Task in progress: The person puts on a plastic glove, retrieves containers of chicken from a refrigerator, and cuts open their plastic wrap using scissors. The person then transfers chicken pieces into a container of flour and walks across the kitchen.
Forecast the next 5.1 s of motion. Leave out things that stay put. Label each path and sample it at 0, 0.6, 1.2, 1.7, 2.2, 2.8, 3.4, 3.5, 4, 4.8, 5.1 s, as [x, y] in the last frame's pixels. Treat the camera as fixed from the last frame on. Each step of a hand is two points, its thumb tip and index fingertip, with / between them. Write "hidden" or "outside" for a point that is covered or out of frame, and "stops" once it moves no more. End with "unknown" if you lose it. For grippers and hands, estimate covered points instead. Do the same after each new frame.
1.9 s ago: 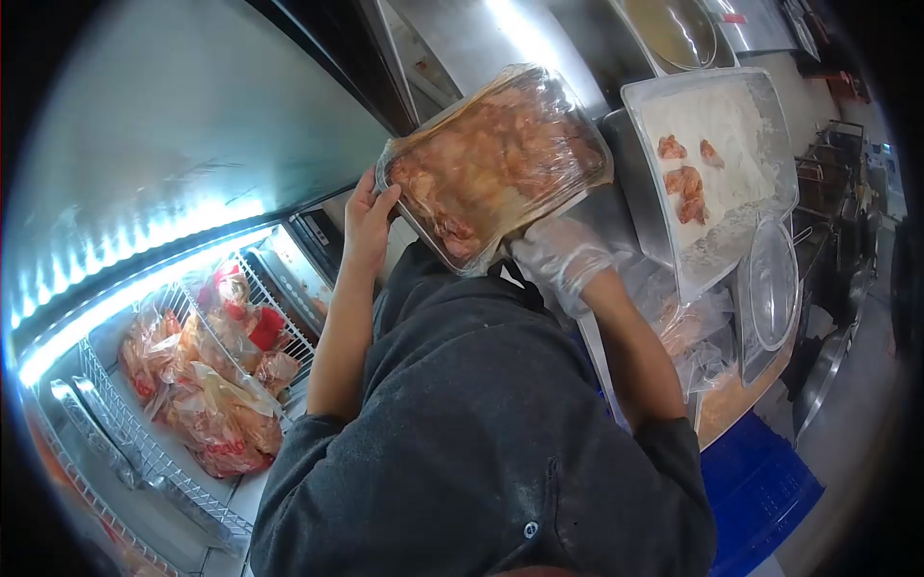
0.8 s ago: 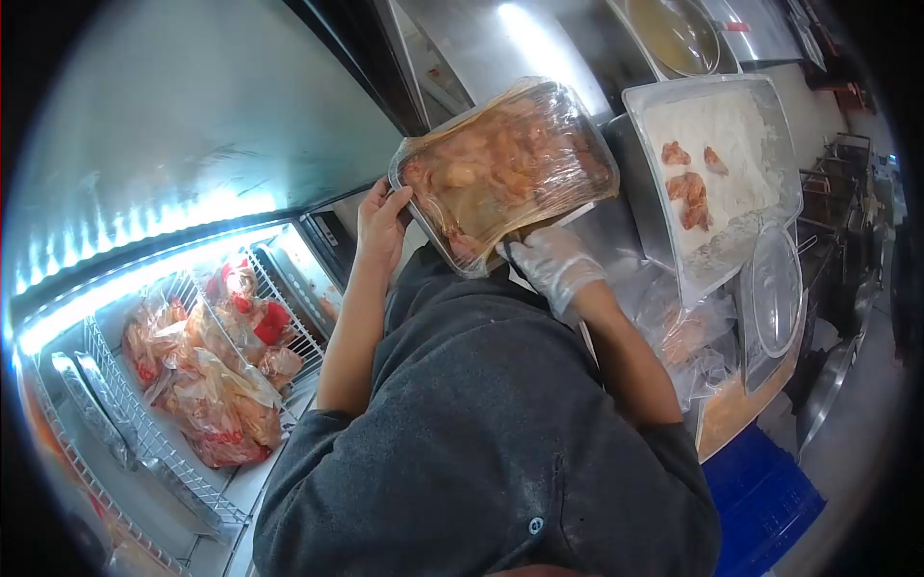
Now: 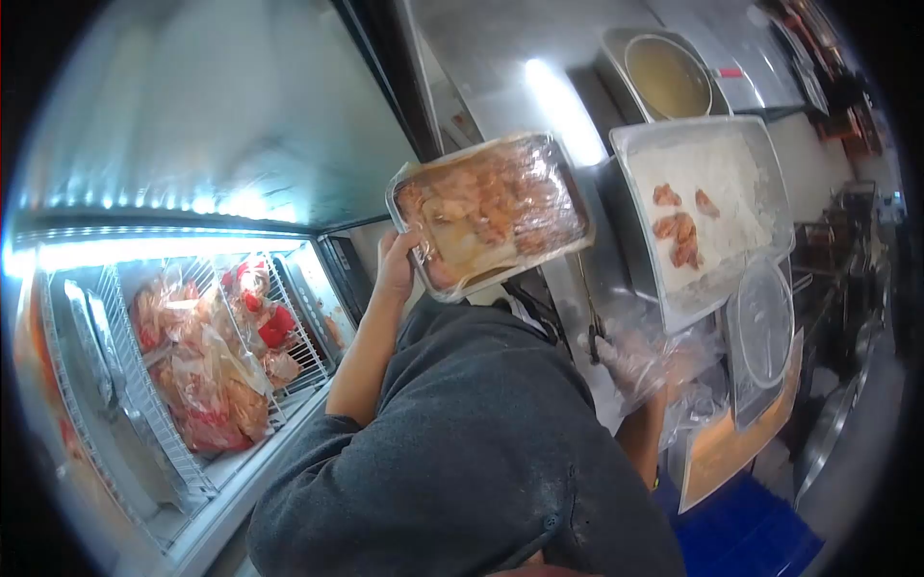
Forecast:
plastic-wrapped metal tray of reddish chicken: [489, 213] [315, 367] [184, 497] [226, 474] [269, 489] [273, 502] [230, 487] [239, 485] [223, 444] [156, 483] [165, 458]
plastic-wrapped metal tray of yellowish chicken: [144, 464] [144, 464] [144, 464] [144, 464] [169, 467] [161, 485] [71, 419] [58, 376] [81, 255] [81, 251] [93, 287]
black-handled scissors: [592, 317] [560, 258] [475, 260] [175, 307] [179, 468] [147, 490] hidden hidden hidden hidden hidden
left hand: [412, 237]/[418, 230] [311, 465]/[302, 433] [263, 547]/[244, 536] [284, 557]/[260, 524] [343, 554]/[316, 525] [347, 564]/[325, 536] [288, 554]/[269, 526] [298, 548]/[278, 523] [294, 509]/[276, 489] [228, 548]/[193, 513] [218, 523]/[205, 491]
right hand: [586, 340]/[593, 340] [561, 273]/[575, 280] [490, 279]/[509, 281] [177, 329]/[163, 314] [154, 461]/[154, 462] [135, 474]/[138, 488] unknown

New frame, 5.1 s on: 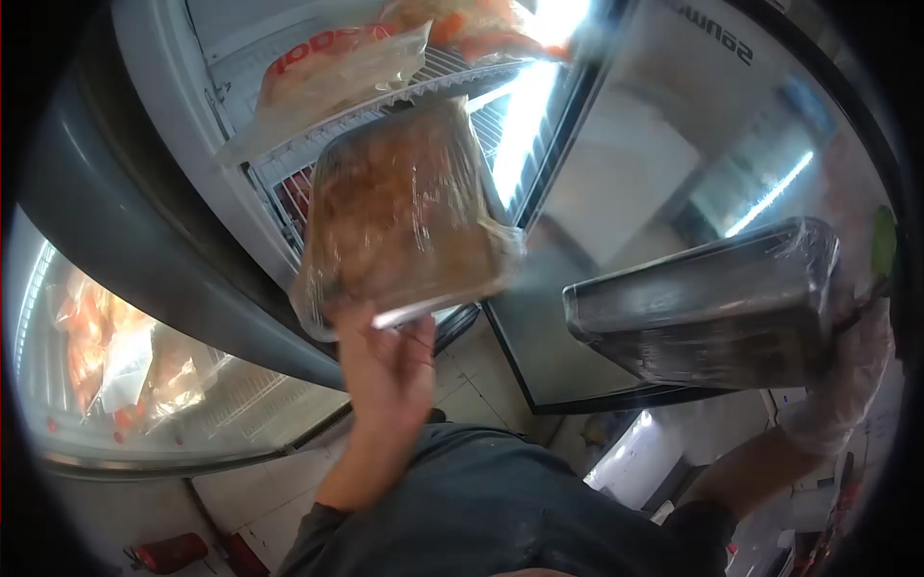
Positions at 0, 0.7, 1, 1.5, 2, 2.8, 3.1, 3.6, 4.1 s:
plastic-wrapped metal tray of reddish chicken: [401, 213] [364, 180] stops
plastic-wrapped metal tray of yellowish chicken: [705, 306] [713, 393] [658, 511] [546, 571] [539, 568] [547, 555] [547, 556] [543, 555] [537, 554]
black-handled scissors: hidden [801, 453] [628, 543] [459, 569] outside [482, 542] [482, 541] [476, 543] outside
left hand: [352, 295]/[366, 267] [561, 364]/[576, 365] [605, 451]/[604, 465] [536, 499]/[533, 504] [509, 521]/[506, 516] [538, 501]/[553, 486] stops
right hand: [860, 323]/[867, 281] [776, 450]/[803, 426] [646, 551]/[668, 547] outside outside [480, 545]/[447, 546] [481, 543]/[450, 543] [465, 542]/[450, 542] outside

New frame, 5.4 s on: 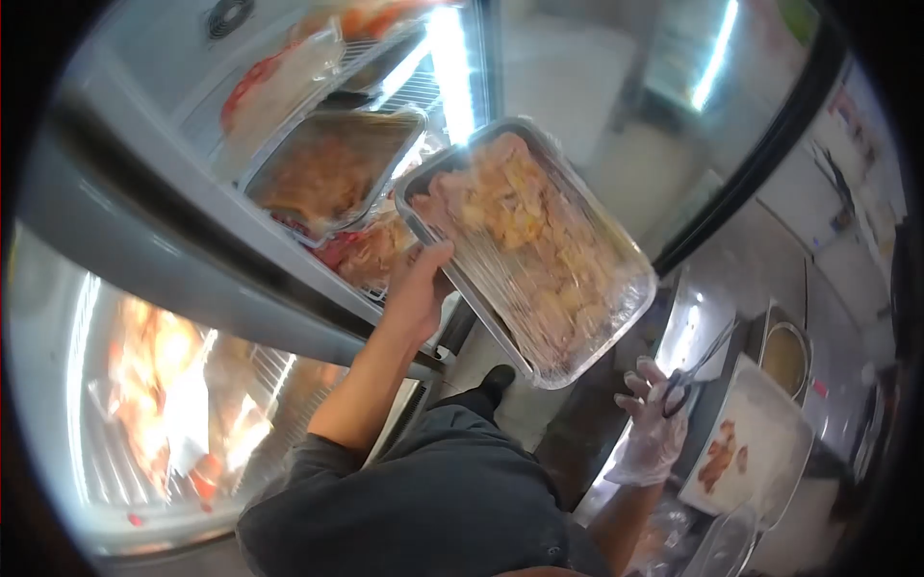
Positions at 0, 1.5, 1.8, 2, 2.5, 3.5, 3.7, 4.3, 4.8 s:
plastic-wrapped metal tray of yellowish chicken: [525, 252] [309, 142] [309, 142] [309, 142] hidden hidden hidden hidden hidden
black-handled scissors: [693, 372] [793, 257] [747, 212] [733, 221] [679, 325] hidden hidden hidden hidden
glass refrigerator door: [635, 123] [635, 123] [649, 129] [634, 142] [388, 133] stops
left hand: [449, 249]/[460, 239] [473, 291]/[475, 283] [523, 389]/[511, 365] [532, 405]/[522, 381] [571, 398]/[570, 379] [663, 152]/[654, 152] [675, 133]/[668, 137] [659, 97]/[656, 98] [730, 102]/[723, 99]
right hand: [668, 389]/[661, 368] [792, 267]/[784, 252] [734, 213]/[723, 208] [717, 209]/[706, 204] [673, 333]/[662, 340] [682, 119]/[668, 126] [696, 105]/[686, 110] [710, 121]/[708, 132] [714, 177]/[712, 186]

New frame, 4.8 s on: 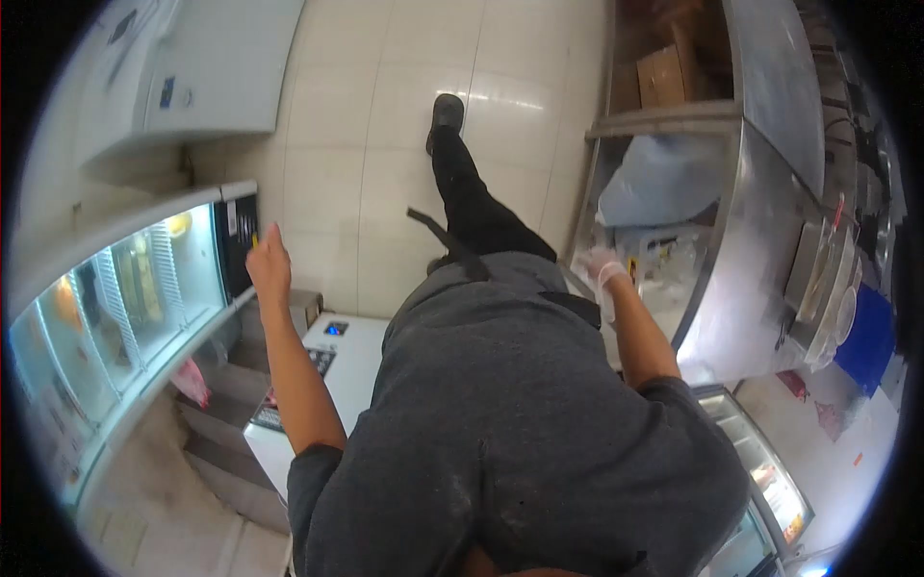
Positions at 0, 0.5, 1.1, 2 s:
left hand: [284, 231]/[286, 254] [315, 154]/[313, 166] unknown
right hand: [578, 265]/[582, 258] outside outside unknown

